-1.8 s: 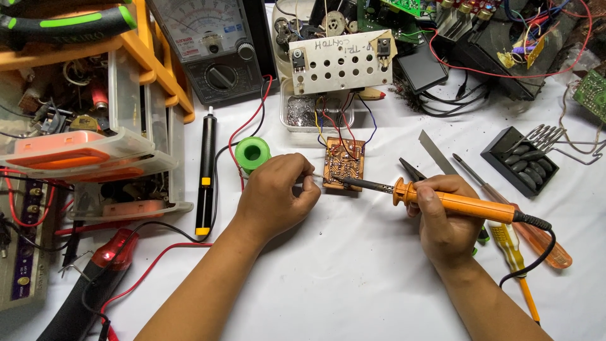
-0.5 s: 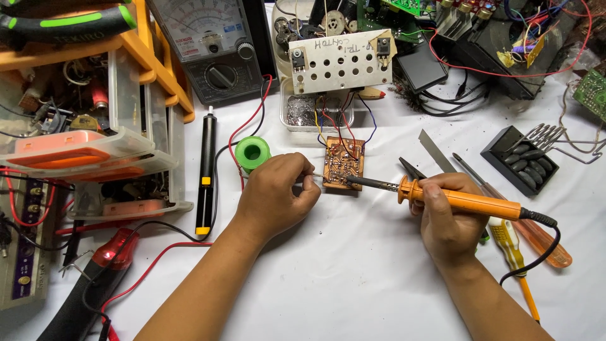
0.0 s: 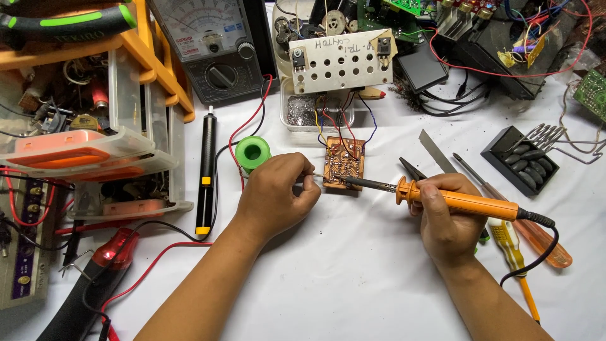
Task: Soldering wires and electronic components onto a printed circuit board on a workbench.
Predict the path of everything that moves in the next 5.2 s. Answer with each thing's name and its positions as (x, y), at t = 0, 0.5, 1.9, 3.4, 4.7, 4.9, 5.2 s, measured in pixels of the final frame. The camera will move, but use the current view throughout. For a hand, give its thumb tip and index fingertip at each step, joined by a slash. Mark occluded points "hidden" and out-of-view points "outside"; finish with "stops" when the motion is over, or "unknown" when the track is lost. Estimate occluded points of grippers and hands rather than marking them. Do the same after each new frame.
orange soldering iron: (446, 199) (446, 199) (451, 198) stops

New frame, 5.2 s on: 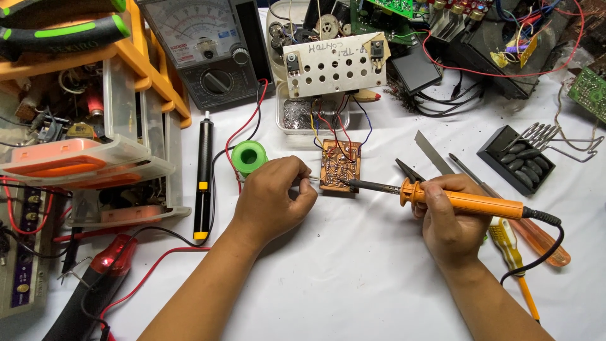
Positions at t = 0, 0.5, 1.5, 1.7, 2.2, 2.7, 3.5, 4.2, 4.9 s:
right hand: (432, 185)/(429, 192) (440, 186)/(434, 193) (436, 186)/(431, 193) (436, 186)/(432, 193) (435, 186)/(432, 193) (435, 186)/(431, 193) (436, 186)/(431, 194) (438, 182)/(432, 190) (444, 179)/(438, 182)

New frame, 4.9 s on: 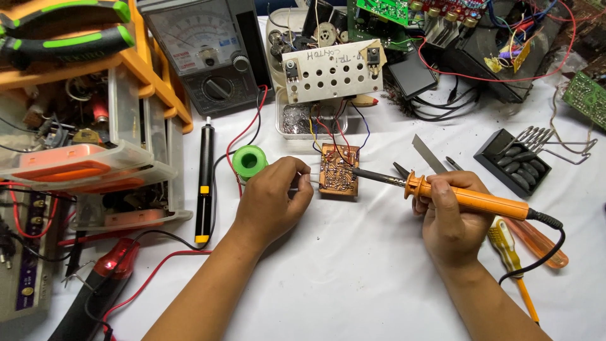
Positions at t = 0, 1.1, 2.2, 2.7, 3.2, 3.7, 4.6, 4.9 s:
orange soldering iron: (454, 195) (448, 195) (457, 193) (458, 192) (458, 191) (462, 192) (475, 191) (471, 190)
thin solder wire: (315, 173) (315, 180) (319, 184) (316, 182) (320, 165) (321, 169) (333, 165) (330, 174)
left hand: (302, 179)/(304, 177) (304, 180)/(306, 180) (311, 178)/(311, 177) (307, 175)/(315, 168) (308, 168)/(307, 167) (310, 171)/(304, 173) (318, 170)/(324, 169) (323, 175)/(322, 172)
right hand: (440, 182)/(434, 184) (432, 181)/(421, 181) (441, 180)/(432, 184) (442, 177)/(432, 180) (443, 176)/(433, 180) (447, 176)/(438, 179) (462, 174)/(450, 179) (458, 173)/(446, 177)

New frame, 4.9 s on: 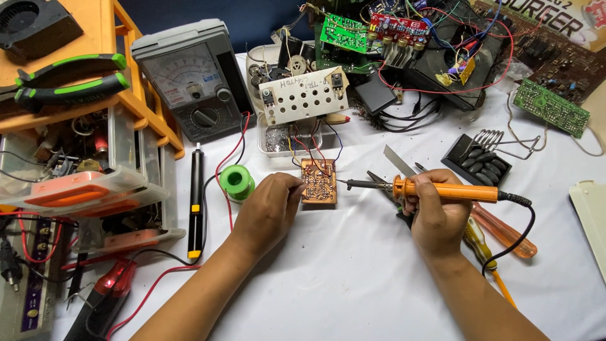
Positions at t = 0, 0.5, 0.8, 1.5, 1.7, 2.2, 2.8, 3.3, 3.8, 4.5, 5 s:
right hand: (420, 175)/(412, 180) (416, 179)/(409, 183) (418, 179)/(410, 183) (411, 181)/(404, 186) stops

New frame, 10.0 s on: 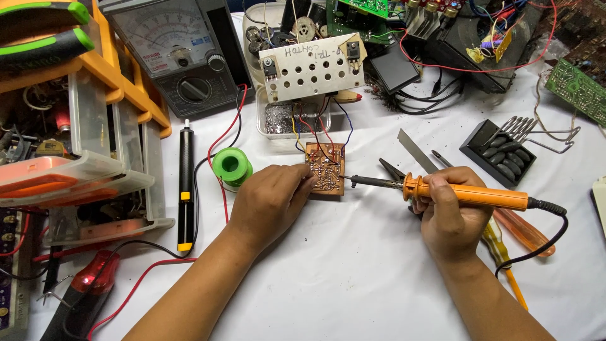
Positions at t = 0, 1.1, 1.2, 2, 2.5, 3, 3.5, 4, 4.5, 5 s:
orange soldering iron: (453, 192) (453, 191) (453, 191) (452, 191) (452, 191) (452, 191) (457, 190) (463, 185) (464, 189) (456, 193)
right hand: (434, 179)/(427, 185) (436, 178)/(429, 185) (435, 178)/(428, 185) (435, 177)/(428, 185) (433, 177)/(426, 183) (433, 178)/(426, 184) (441, 177)/(433, 183) (450, 173)/(444, 180) (449, 175)/(438, 180) (441, 180)/(432, 184)

